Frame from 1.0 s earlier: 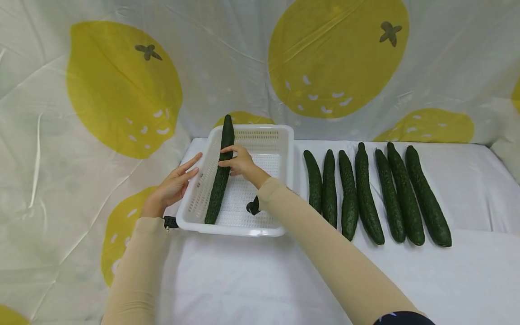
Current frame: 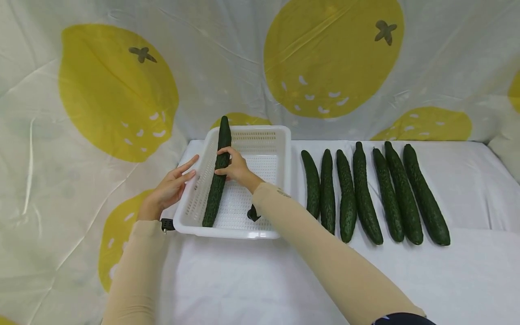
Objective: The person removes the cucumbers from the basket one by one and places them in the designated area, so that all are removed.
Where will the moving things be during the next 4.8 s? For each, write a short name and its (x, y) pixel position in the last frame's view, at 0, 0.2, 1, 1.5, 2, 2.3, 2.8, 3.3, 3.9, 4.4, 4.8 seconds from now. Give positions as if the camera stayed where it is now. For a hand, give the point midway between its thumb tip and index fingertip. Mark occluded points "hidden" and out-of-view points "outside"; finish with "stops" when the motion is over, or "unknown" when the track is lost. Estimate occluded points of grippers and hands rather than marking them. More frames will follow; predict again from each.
long dark green cucumber: (219, 173) (220, 173) (222, 169) (222, 166) (219, 165) (231, 160) (253, 158) (273, 160) (301, 166) (324, 173) (334, 177)
right hand: (210, 163) (210, 163) (213, 156) (213, 150) (209, 146) (221, 139) (245, 136) (266, 138) (293, 143) (313, 151) (327, 156)

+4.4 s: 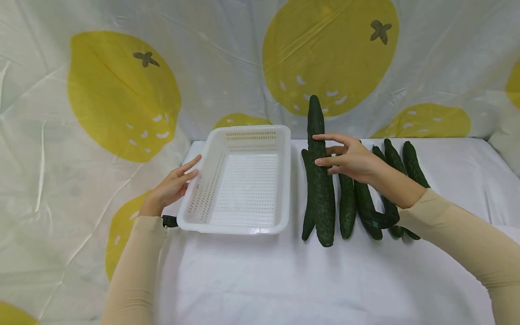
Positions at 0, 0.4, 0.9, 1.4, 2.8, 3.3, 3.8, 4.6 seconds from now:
long dark green cucumber: (321, 170) (332, 174) (348, 181) (364, 185) (409, 189) (429, 192) (441, 193) (456, 194)
right hand: (311, 149) (325, 154) (340, 162) (356, 164) (401, 171) (419, 172) (431, 172) (443, 174)

